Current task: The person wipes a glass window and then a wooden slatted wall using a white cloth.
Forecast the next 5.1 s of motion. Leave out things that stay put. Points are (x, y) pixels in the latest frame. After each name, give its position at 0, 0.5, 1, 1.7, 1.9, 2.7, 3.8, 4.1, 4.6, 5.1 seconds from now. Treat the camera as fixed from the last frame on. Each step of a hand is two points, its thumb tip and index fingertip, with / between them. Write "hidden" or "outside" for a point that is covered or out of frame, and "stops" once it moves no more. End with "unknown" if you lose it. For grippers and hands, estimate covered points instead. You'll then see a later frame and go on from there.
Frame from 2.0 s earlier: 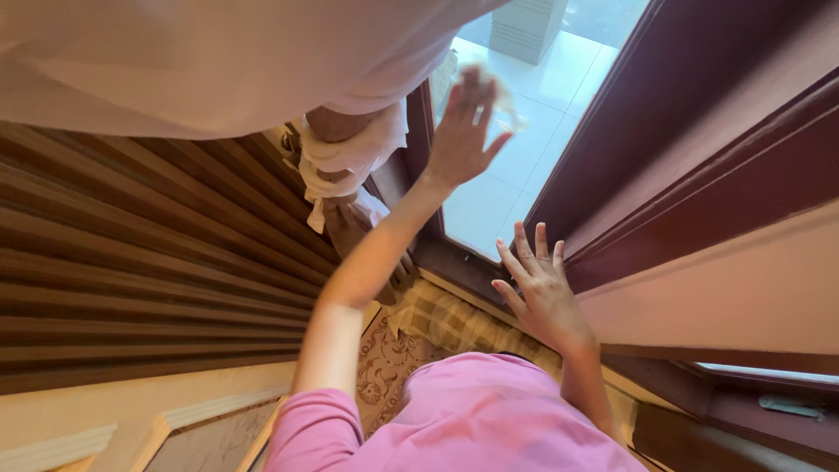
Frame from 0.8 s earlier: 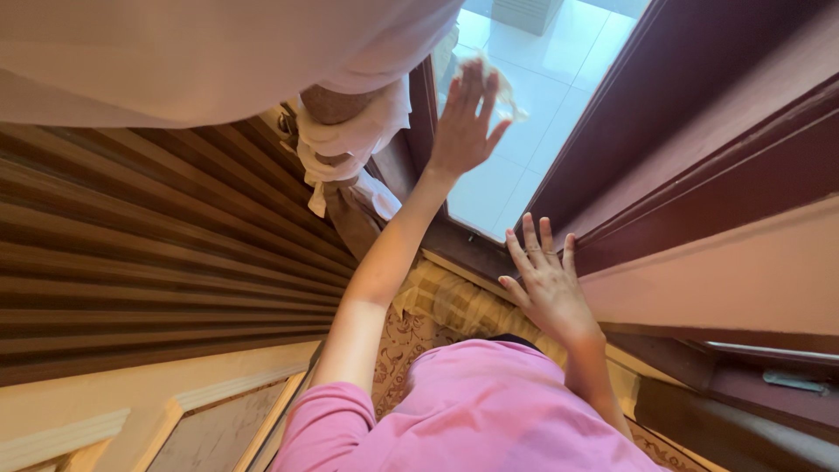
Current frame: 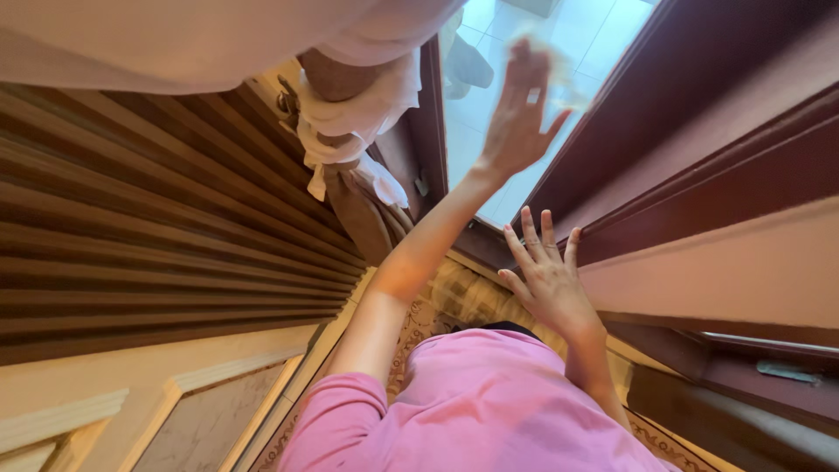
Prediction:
white cloth: (548, 71) (550, 70) (478, 51) (608, 55) (618, 9) outside (491, 62) (464, 67) (514, 64) (558, 102)
left hand: (572, 108)/(543, 50) (566, 119)/(556, 58) (501, 76)/(457, 27) (614, 127)/(619, 41) (630, 96)/outside (526, 28)/outside (518, 102)/(494, 49) (487, 99)/(454, 50) (544, 104)/(515, 51) (563, 142)/(567, 90)

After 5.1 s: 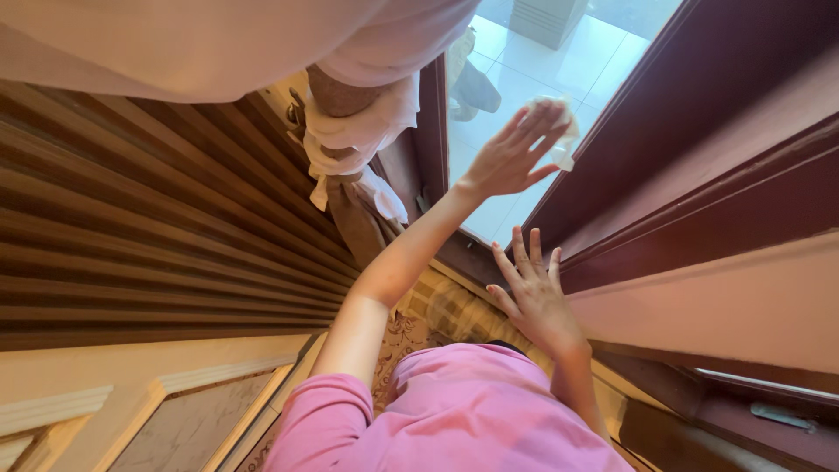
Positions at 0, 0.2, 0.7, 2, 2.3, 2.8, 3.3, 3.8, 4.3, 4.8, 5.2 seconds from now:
white cloth: (556, 128) (516, 119) (461, 106) (452, 113) (484, 131) (551, 152) (495, 143) (476, 134) (568, 147) (531, 135) (471, 114)
left hand: (559, 167)/(565, 118) (528, 154)/(526, 107) (481, 136)/(454, 93) (475, 139)/(449, 100) (507, 161)/(489, 118) (558, 193)/(564, 150) (506, 175)/(500, 134) (501, 159)/(473, 120) (585, 191)/(580, 138) (537, 172)/(540, 130) (490, 146)/(470, 101)

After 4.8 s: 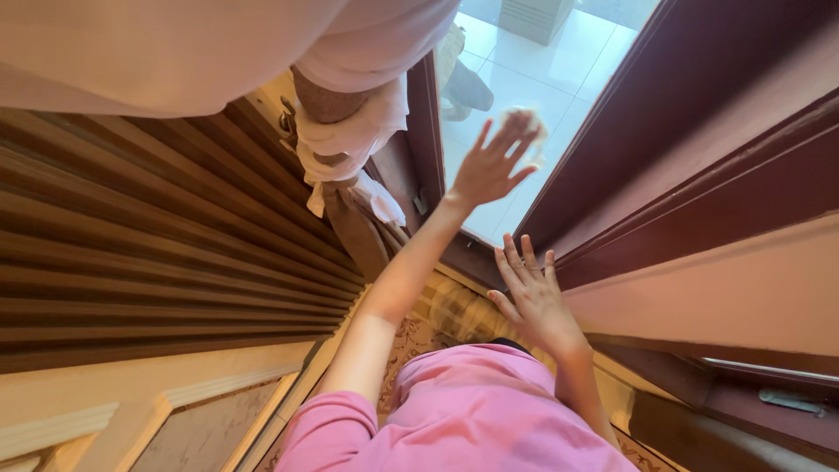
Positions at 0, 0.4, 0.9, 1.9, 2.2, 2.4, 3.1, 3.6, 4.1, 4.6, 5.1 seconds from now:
white cloth: (527, 131) (466, 112) (570, 130) (462, 109) (591, 89) (600, 82) (540, 84) (482, 90) (601, 59) (564, 50) (486, 49)
left hand: (535, 168)/(535, 125) (487, 143)/(464, 100) (582, 186)/(581, 126) (493, 140)/(461, 96) (601, 156)/(600, 87) (623, 148)/(611, 66) (564, 141)/(547, 77) (514, 132)/(485, 79) (627, 139)/(622, 48) (587, 121)/(574, 47) (522, 103)/(493, 38)
right hand: (490, 294)/(500, 247) (488, 296)/(495, 250) (486, 297)/(491, 252) (487, 297)/(491, 251) (485, 297)/(489, 253) (486, 296)/(491, 252) (482, 296)/(486, 251) (484, 298)/(490, 253) (486, 299)/(493, 255) (486, 297)/(492, 253) (480, 298)/(484, 253)

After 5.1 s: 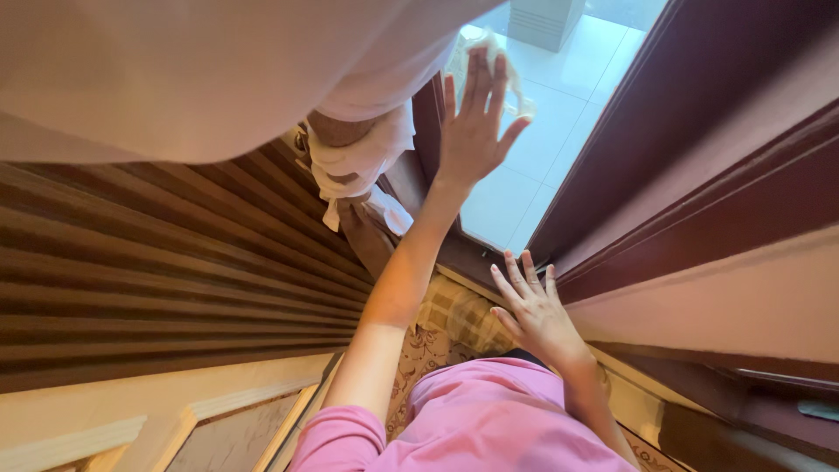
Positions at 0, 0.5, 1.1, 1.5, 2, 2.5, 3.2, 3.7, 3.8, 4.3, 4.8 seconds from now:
white cloth: (490, 68) (515, 54) (592, 41) (518, 48) (474, 77) (680, 22) (584, 36) (497, 75) (497, 77) (576, 44) (487, 93)
left hand: (528, 117)/(497, 58) (548, 121)/(507, 44) (623, 128)/(604, 34) (547, 96)/(515, 29) (506, 108)/(466, 57) (677, 110)/outside (583, 54)/outside (493, 62)/(476, 30) (497, 62)/(485, 35) (585, 69)/(556, 19) (507, 122)/(463, 75)
right hand: (494, 311)/(496, 266) (500, 315)/(504, 270) (504, 311)/(509, 266) (499, 308)/(503, 263) (498, 311)/(500, 266) (504, 307)/(509, 262) (496, 295)/(500, 252) (496, 292)/(498, 249) (495, 293)/(496, 249) (508, 287)/(512, 244) (494, 297)/(494, 254)

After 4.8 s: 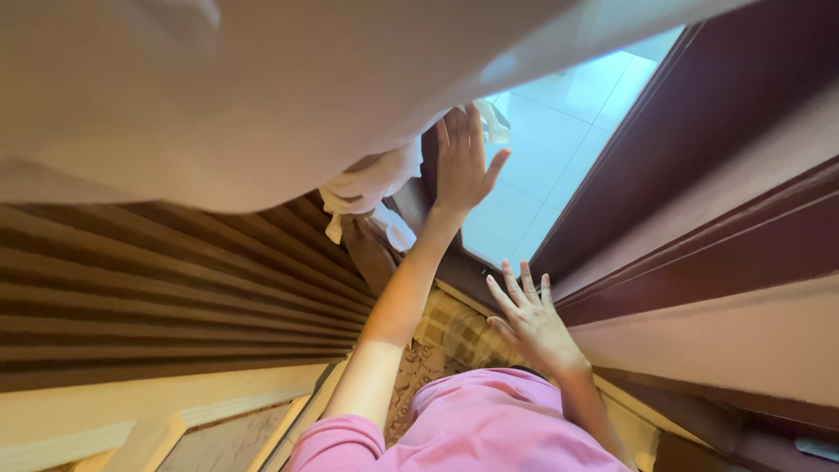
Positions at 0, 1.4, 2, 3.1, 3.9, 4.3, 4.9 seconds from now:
white cloth: (490, 121) (532, 121) (533, 107) (535, 166) (479, 125) (479, 169) (529, 105)
left hand: (509, 150)/(468, 103) (553, 173)/(526, 113) (555, 175)/(530, 106) (545, 210)/(542, 162) (507, 160)/(473, 118) (506, 197)/(470, 161) (573, 151)/(514, 97)
right hand: (490, 321)/(491, 278) (503, 330)/(508, 286) (525, 311)/(537, 258) (499, 315)/(517, 263) (508, 328)/(517, 279) stops

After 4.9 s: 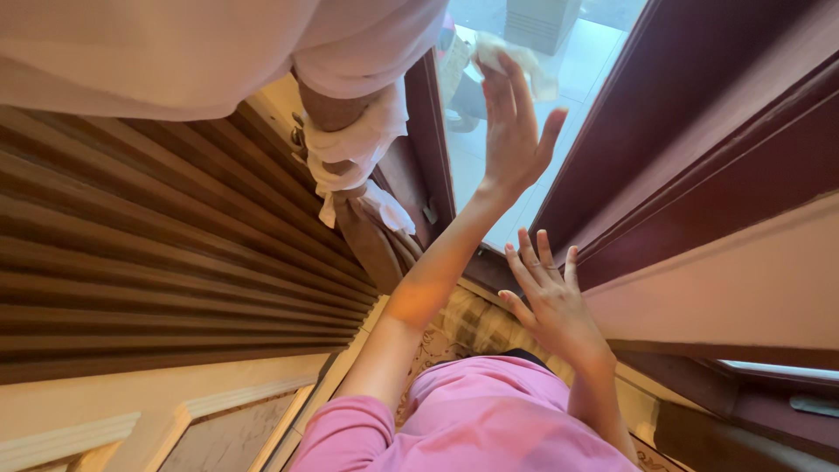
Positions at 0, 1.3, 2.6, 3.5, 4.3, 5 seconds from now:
white cloth: (514, 66) (484, 121) (510, 32) (534, 33) (536, 30) (572, 73)
left hand: (560, 110)/(499, 59) (517, 148)/(478, 114) (525, 38)/outside (529, 88)/(554, 64) (530, 76)/(548, 50) (557, 103)/(586, 76)

